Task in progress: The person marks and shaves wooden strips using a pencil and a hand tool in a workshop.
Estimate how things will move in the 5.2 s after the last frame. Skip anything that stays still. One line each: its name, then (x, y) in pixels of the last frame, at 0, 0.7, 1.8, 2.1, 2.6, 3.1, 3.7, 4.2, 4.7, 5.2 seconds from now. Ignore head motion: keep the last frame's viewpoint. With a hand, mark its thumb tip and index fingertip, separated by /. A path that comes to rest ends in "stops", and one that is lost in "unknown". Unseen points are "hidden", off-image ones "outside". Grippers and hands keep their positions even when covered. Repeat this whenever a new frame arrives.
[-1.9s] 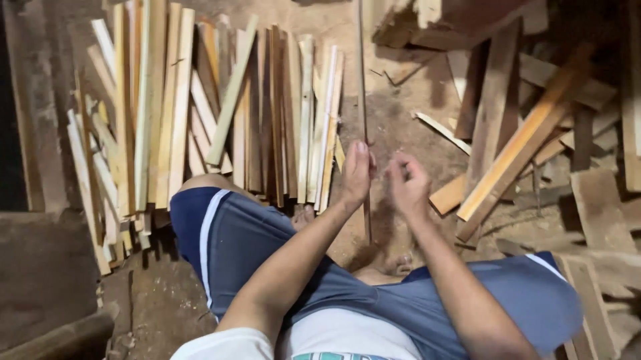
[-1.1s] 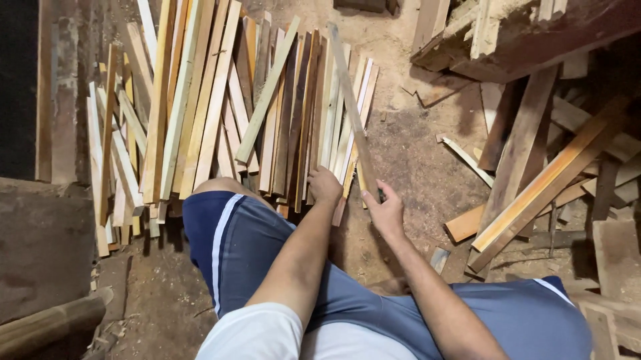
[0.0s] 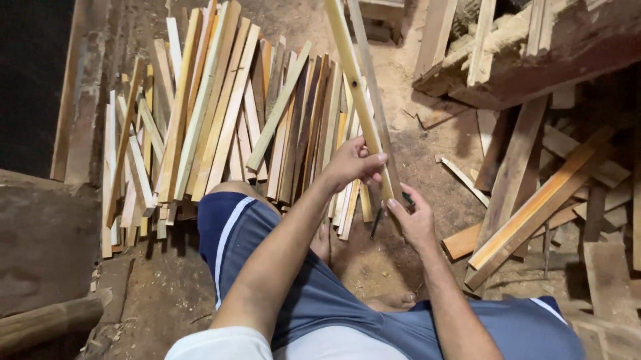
gray-brown wooden template strip: (373, 92) (338, 116) (393, 175) (393, 179) (394, 178) (384, 162) (353, 127) (321, 99) (309, 99) (312, 100)
dark green pencil: (409, 201) (413, 201) (421, 138) (421, 127) (423, 115) (426, 148) (428, 193) (443, 202) (435, 210) (439, 199)
yellow wooden strip with dark knot: (359, 98) (330, 118) (397, 173) (399, 176) (400, 176) (393, 159) (363, 122) (334, 92) (322, 93) (325, 93)
left hand: (385, 157)/(380, 147) (390, 179)/(390, 162) (417, 251)/(415, 243) (412, 257)/(414, 249) (414, 262)/(421, 247) (415, 250)/(418, 237) (407, 213)/(412, 191) (393, 172)/(390, 153) (379, 153)/(375, 135) (375, 158)/(370, 140)
right hand: (390, 204)/(400, 185) (395, 208)/(406, 190) (421, 131)/(414, 118) (416, 118)/(408, 109) (418, 103)/(410, 94) (421, 138)/(410, 135) (423, 185)/(412, 184) (434, 193)/(425, 192) (427, 205)/(420, 213) (430, 191)/(423, 191)

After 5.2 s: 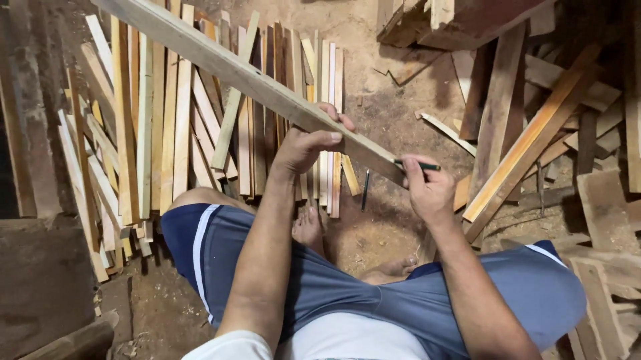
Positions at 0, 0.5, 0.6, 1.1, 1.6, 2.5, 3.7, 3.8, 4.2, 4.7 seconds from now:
gray-brown wooden template strip: (260, 88) (317, 103) (337, 103) (363, 124) (286, 88) (358, 87) (395, 74) (409, 88) (429, 118) (422, 130)
dark green pencil: (418, 165) (411, 136) (394, 111) (377, 48) (418, 168) (406, 181) (406, 185) (417, 195) (495, 167) (447, 173)
yellow wooden strip with dark knot: (264, 80) (321, 98) (341, 99) (367, 121) (289, 82) (343, 104) (424, 109) (469, 116) (540, 127) (538, 129)
left hand: (341, 137)/(333, 118) (387, 171)/(385, 148) (393, 188)/(397, 164) (392, 204)/(402, 193) (358, 144)/(354, 125) (374, 128)/(375, 126) (409, 146)/(414, 126) (412, 157)/(410, 124) (413, 164)/(397, 131) (409, 159)/(414, 149)
right hand: (406, 159)/(400, 160) (407, 130)/(399, 123) (386, 104)/(378, 97) (366, 45)/(356, 35) (411, 162)/(402, 159) (395, 175)/(393, 164) (394, 177)/(396, 175) (413, 181)/(413, 181) (490, 156)/(488, 166) (494, 162)/(504, 164)

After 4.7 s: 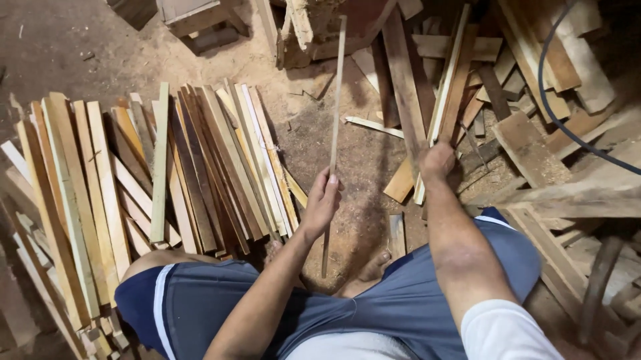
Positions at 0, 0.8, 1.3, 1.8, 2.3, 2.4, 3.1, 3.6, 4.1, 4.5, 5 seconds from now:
gray-brown wooden template strip: (335, 145) (274, 141) (252, 125) (258, 123) (277, 118) (278, 121) (277, 134) (276, 130) (255, 104) (223, 149) (236, 158)
dark green pencil: (376, 174) (313, 207) (306, 205) (313, 203) (322, 196) (322, 195) (324, 199) (328, 191) (330, 187) hidden hidden
yellow wooden strip with dark knot: (442, 105) (414, 126) stops
pale cream wooden strip: hidden (234, 167) (234, 167) (234, 167) (253, 152) (255, 151) (259, 141) (252, 152) (180, 146) (201, 151) (220, 162)
left hand: (332, 176)/(336, 163) (283, 159)/(282, 148) (280, 214)/(275, 212) (280, 216)/(277, 217) (297, 199)/(291, 203) (302, 199)/(296, 204) (311, 177)/(302, 179) (308, 184)/(302, 176) (270, 171)/(269, 163) (308, 191)/(302, 173) (295, 186)/(287, 169)
right hand: (424, 143)/(434, 142) (304, 217)/(304, 206) (289, 210)/(293, 198) (296, 213)/(301, 201) (302, 204)/(309, 192) (304, 205)/(309, 192) (305, 211)/(316, 195) (312, 204)/(316, 190) (308, 192)/(315, 172) (311, 209)/(306, 191) (328, 212)/(323, 196)

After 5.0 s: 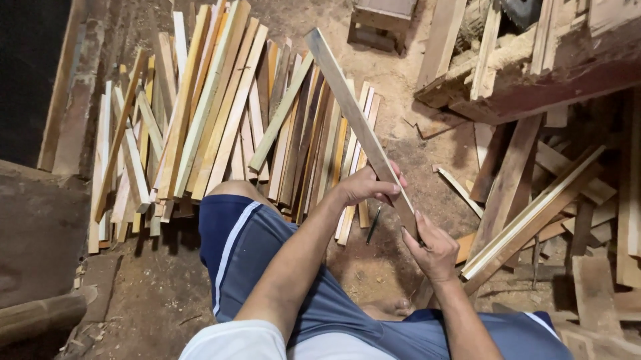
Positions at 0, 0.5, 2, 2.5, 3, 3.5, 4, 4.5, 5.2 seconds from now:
gray-brown wooden template strip: (365, 135) (375, 145) (413, 181) (380, 143) (343, 121) (333, 115) (379, 139) (349, 116) (404, 131)
dark green pencil: hidden hidden (455, 107) (442, 199) (446, 216) (456, 221) (428, 167) (462, 225) (425, 220)
pale cream wooden strip: (370, 132) (380, 144) (421, 180) (387, 139) (349, 115) (337, 108) (386, 136) (352, 110) (389, 146)
left hand: (401, 190)/(400, 171) (406, 201)/(408, 181) (420, 255)/(429, 239) (416, 212)/(424, 189) (395, 175)/(393, 157) (380, 159)/(377, 141) (414, 225)/(421, 203) (391, 161)/(388, 142) (410, 176)/(406, 167)
right hand: (407, 228)/(416, 212) (475, 205)/(452, 186) (457, 91)/(443, 85) (430, 181)/(422, 181) (437, 204)/(429, 207) (448, 212)/(441, 214) (420, 150)/(412, 151) (453, 212)/(445, 212) (409, 217)/(416, 204)

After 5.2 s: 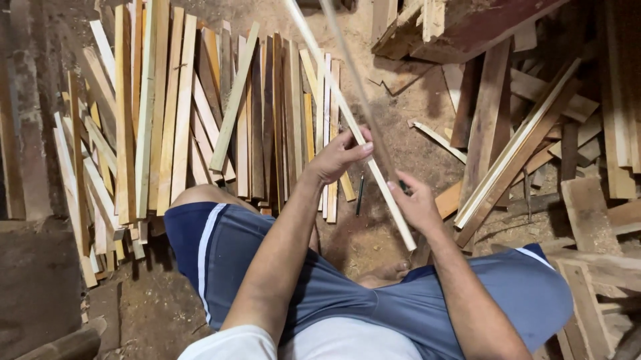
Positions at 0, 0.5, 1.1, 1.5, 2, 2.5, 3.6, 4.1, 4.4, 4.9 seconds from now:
gray-brown wooden template strip: (363, 100) (359, 79) (395, 94) (445, 154) (443, 156) (400, 126) (357, 117) (348, 92) (360, 88) (368, 70)
dark green pencil: (404, 187) (395, 182) (457, 177) (492, 174) (530, 170) hidden (376, 186) (390, 178) (403, 171) (397, 122)
pale cream wooden strip: (351, 120) (382, 112) (495, 138) (512, 136) (500, 139) stops
orange wooden strip with white edge: (327, 135) (327, 135) (327, 135) (327, 135) (327, 135) (327, 135) (337, 135) (326, 105) (310, 101) (360, 126)
left hand: (376, 146)/(372, 138) (393, 141)/(391, 137) (390, 146)/(383, 124) (434, 181)/(434, 164) (435, 178)/(434, 163) (387, 148)/(391, 148) (347, 184)/(346, 175) (338, 133)/(343, 124) (349, 137)/(341, 125) (382, 177)/(377, 167)
right hand: (387, 188)/(392, 172) (378, 182)/(379, 178) (434, 180)/(435, 187) (486, 157)/(504, 159) (486, 163)/(516, 160) (382, 172)/(375, 171) (359, 183)/(371, 172) (373, 183)/(377, 171) (384, 176)/(396, 156) (368, 134)/(383, 104)

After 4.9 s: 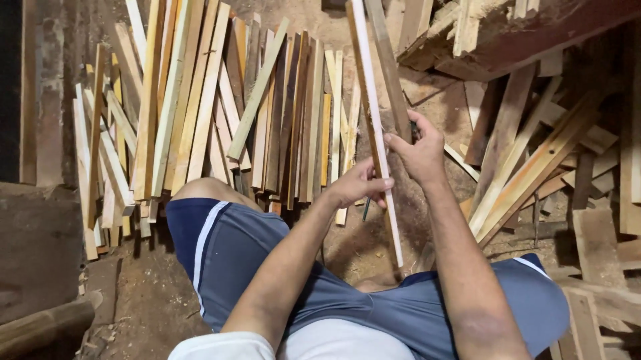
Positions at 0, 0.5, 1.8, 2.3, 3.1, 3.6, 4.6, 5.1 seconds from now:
gray-brown wooden template strip: (391, 75) (351, 93) (330, 110) (392, 164) (389, 163) (393, 159) (307, 101) (283, 91)
dark green pencil: (415, 130) (413, 184) (416, 195) (414, 106) (418, 119) (427, 116) (421, 181) (444, 188)
orange wooden strip with white edge: (376, 130) (334, 101) (336, 106) (398, 161) (395, 161) (400, 156) (313, 94) (287, 83)
left hand: (394, 183)/(390, 173) (392, 172)/(389, 152) (380, 172)/(375, 149) (409, 233)/(414, 222) (413, 231)/(418, 216) (412, 228)/(419, 213) (379, 167)/(374, 141) (351, 143)/(343, 119)
right hand: (384, 139)/(402, 110) (384, 193)/(400, 168) (395, 203)/(411, 184) (426, 96)/(403, 86) (416, 99)/(395, 98) (431, 101)/(410, 97) (408, 171)/(401, 171) (432, 181)/(428, 181)

